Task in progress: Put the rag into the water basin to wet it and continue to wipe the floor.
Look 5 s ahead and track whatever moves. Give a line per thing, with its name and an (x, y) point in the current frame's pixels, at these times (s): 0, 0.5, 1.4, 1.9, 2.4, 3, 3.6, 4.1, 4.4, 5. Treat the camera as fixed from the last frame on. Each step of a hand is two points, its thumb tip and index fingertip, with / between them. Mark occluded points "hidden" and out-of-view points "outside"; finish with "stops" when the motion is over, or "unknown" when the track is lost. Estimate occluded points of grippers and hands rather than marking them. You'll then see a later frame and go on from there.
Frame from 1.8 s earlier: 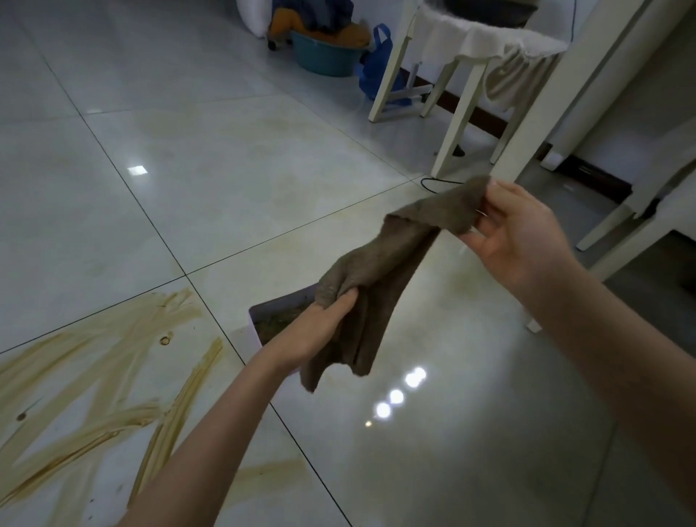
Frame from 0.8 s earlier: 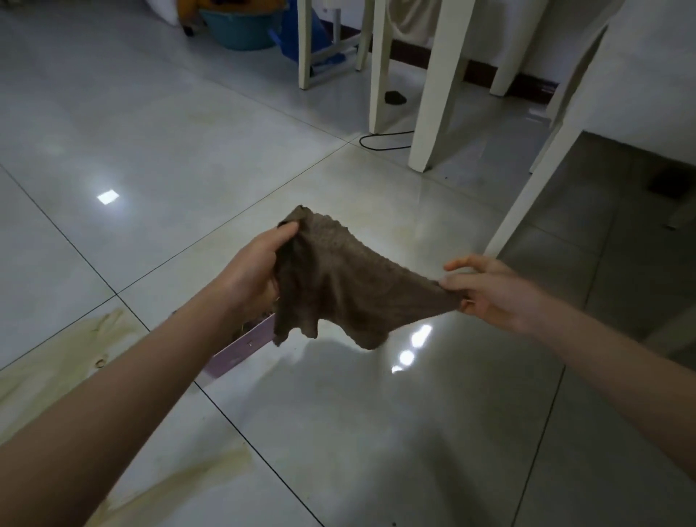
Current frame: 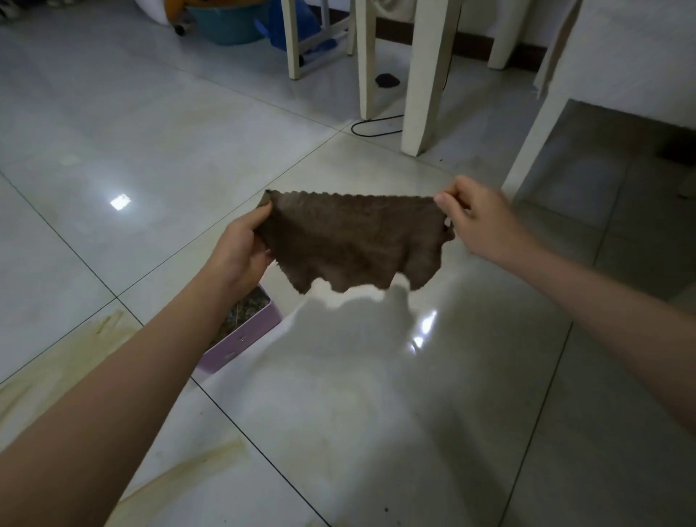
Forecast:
brown cleaning rag: (355, 239) (385, 372) (388, 358) (384, 352) (386, 352) (340, 356) (347, 290) (298, 385) (283, 375) (290, 379)
left hand: (272, 204)/(287, 201) (317, 387)/(321, 414) (311, 320)/(313, 332) (309, 313)/(302, 316) (341, 400)/(348, 371) (290, 378)/(302, 365) (256, 415)/(214, 405) (246, 412)/(214, 405) (239, 416)/(211, 404) (236, 416)/(210, 402)
right hand: (436, 192)/(443, 206) (434, 409)/(441, 412) (453, 316)/(454, 320) (444, 317)/(448, 307) (439, 356)/(457, 340) (317, 343)/(322, 322) (339, 296)/(337, 286) (301, 397)/(289, 398) (286, 389)/(275, 386) (285, 393)/(281, 391)

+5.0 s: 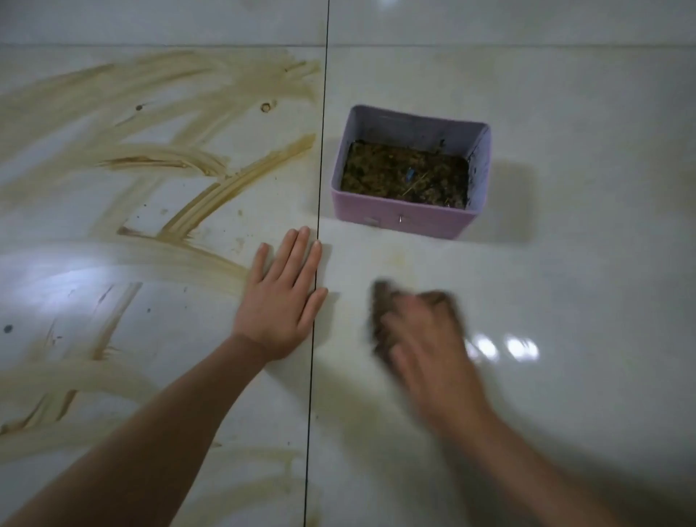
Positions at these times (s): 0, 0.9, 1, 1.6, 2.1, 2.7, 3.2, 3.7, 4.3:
brown cleaning rag: (405, 317) (427, 480) (515, 456) (639, 512) outside outside (293, 521) (321, 514) (317, 500)
left hand: (322, 285)/(313, 243) (240, 474)/(247, 417) (248, 495)/(256, 435) (270, 497)/(276, 440) (262, 497)/(277, 437) (252, 496)/(280, 433) (211, 516)/(231, 454) outside/(142, 500) outside/(99, 512)
right hand: (389, 329)/(383, 313) (429, 480)/(413, 444) (514, 439)/(505, 408) (628, 524)/(627, 481) outside outside outside/(289, 509) outside/(313, 503) outside/(297, 487)

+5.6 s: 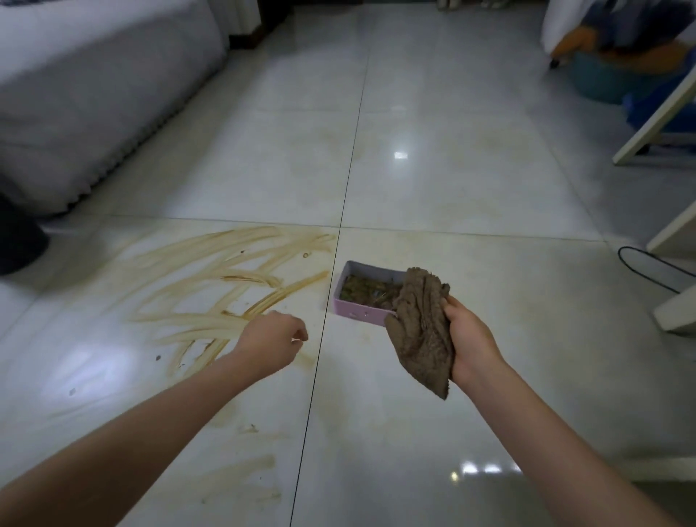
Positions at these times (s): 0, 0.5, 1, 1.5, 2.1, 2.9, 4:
brown cleaning rag: (422, 329) (339, 285) (271, 242) (315, 242) (268, 234) (333, 224) (312, 229)
left hand: (300, 333)/(306, 330) (233, 288)/(237, 269) (204, 251)/(211, 235) (228, 257)/(228, 241) (236, 234)/(233, 238) (232, 234)/(223, 248) (220, 241)/(223, 243)
right hand: (435, 301)/(416, 289) (353, 261)/(338, 252) (280, 221)/(270, 218) (325, 228)/(314, 227) (252, 241)/(266, 230) (326, 232)/(334, 224) (303, 231)/(313, 227)

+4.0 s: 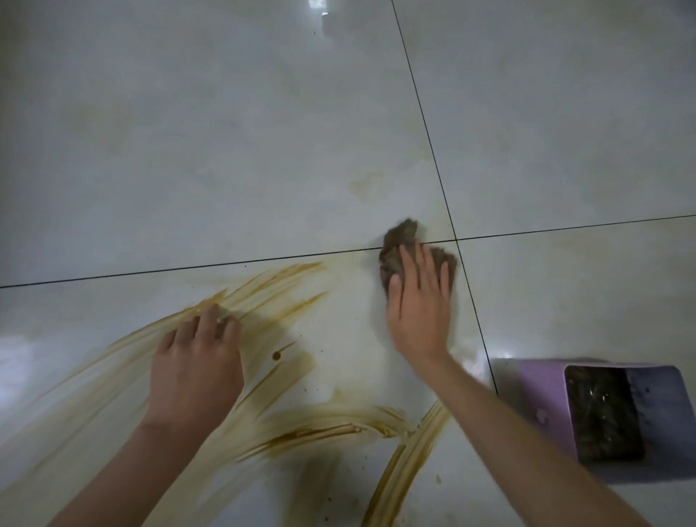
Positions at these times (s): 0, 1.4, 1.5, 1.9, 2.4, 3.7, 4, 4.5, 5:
brown cleaning rag: (413, 261) (139, 289) (194, 297) (147, 293) (208, 253) outside outside outside outside
left hand: (215, 351)/(215, 342) (65, 410)/outside (67, 411)/outside (54, 410)/outside outside outside outside outside outside
right hand: (399, 274)/(405, 250) (117, 326)/(129, 278) (195, 326)/(197, 291) (112, 334)/(147, 285) (194, 287)/(217, 257) outside outside outside outside

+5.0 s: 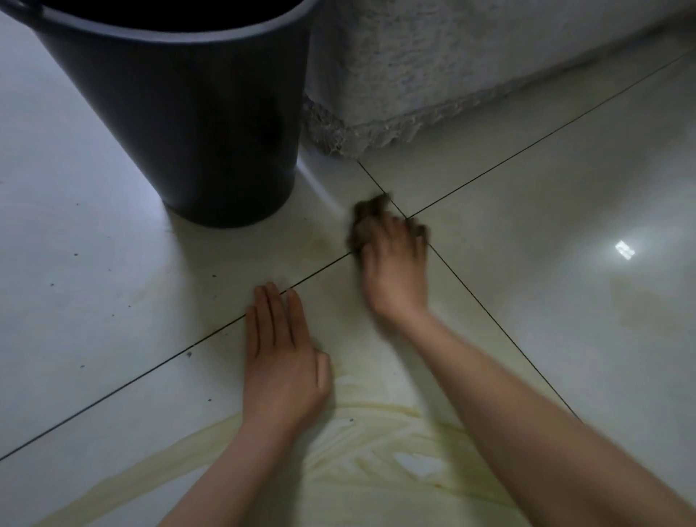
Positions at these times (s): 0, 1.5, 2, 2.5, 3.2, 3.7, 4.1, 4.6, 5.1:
brown cleaning rag: (383, 228) (195, 352) (195, 380) (197, 318) (314, 253) (340, 384) (670, 501) outside outside
left hand: (312, 348)/(284, 301) (140, 377)/(126, 326) (139, 378)/(127, 326) (137, 379)/(124, 324) (136, 380)/(125, 323) (144, 359)/(129, 315) (578, 394)/(576, 401) (650, 521)/(635, 497) outside
right hand: (368, 244)/(365, 223) (216, 386)/(193, 363) (219, 412)/(187, 395) (207, 344)/(204, 326) (316, 273)/(302, 254) (344, 375)/(323, 351) outside/(620, 387) outside outside

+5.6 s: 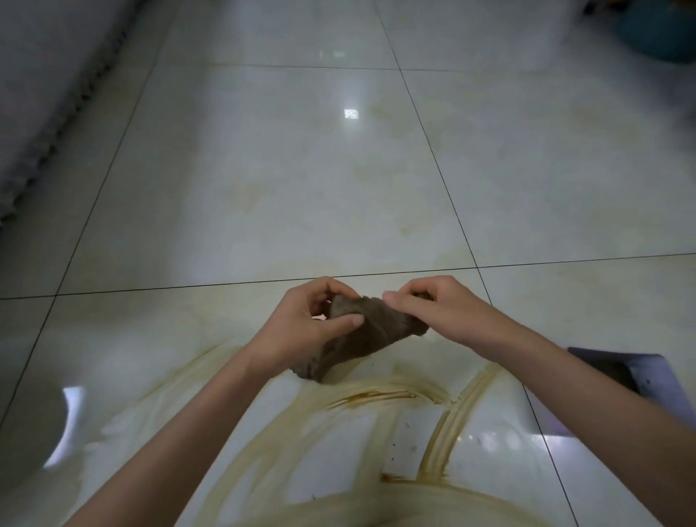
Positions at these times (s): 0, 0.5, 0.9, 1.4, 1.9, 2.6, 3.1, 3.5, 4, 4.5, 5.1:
brown cleaning rag: (361, 334) (349, 364) (345, 385) (331, 334) (370, 326) (402, 277) (388, 405) (388, 387) (386, 386) (348, 379) (362, 359)
left hand: (362, 320)/(358, 300) (348, 348)/(354, 360) (351, 353)/(351, 348) (333, 295)/(323, 265) (384, 323)/(370, 313) (307, 250)/(306, 271) (322, 423)/(317, 436) (327, 339)/(322, 344) (322, 354)/(320, 327) (300, 401)/(318, 385) (251, 384)/(242, 362)
right hand: (379, 298)/(387, 315) (381, 340)/(383, 348) (345, 358)/(373, 367) (357, 273)/(339, 271) (368, 238)/(361, 262) (500, 204)/(481, 216) (466, 423)/(455, 424) (470, 363)/(465, 366) (439, 371)/(451, 363) (344, 346)/(357, 332) (355, 350)/(352, 332)

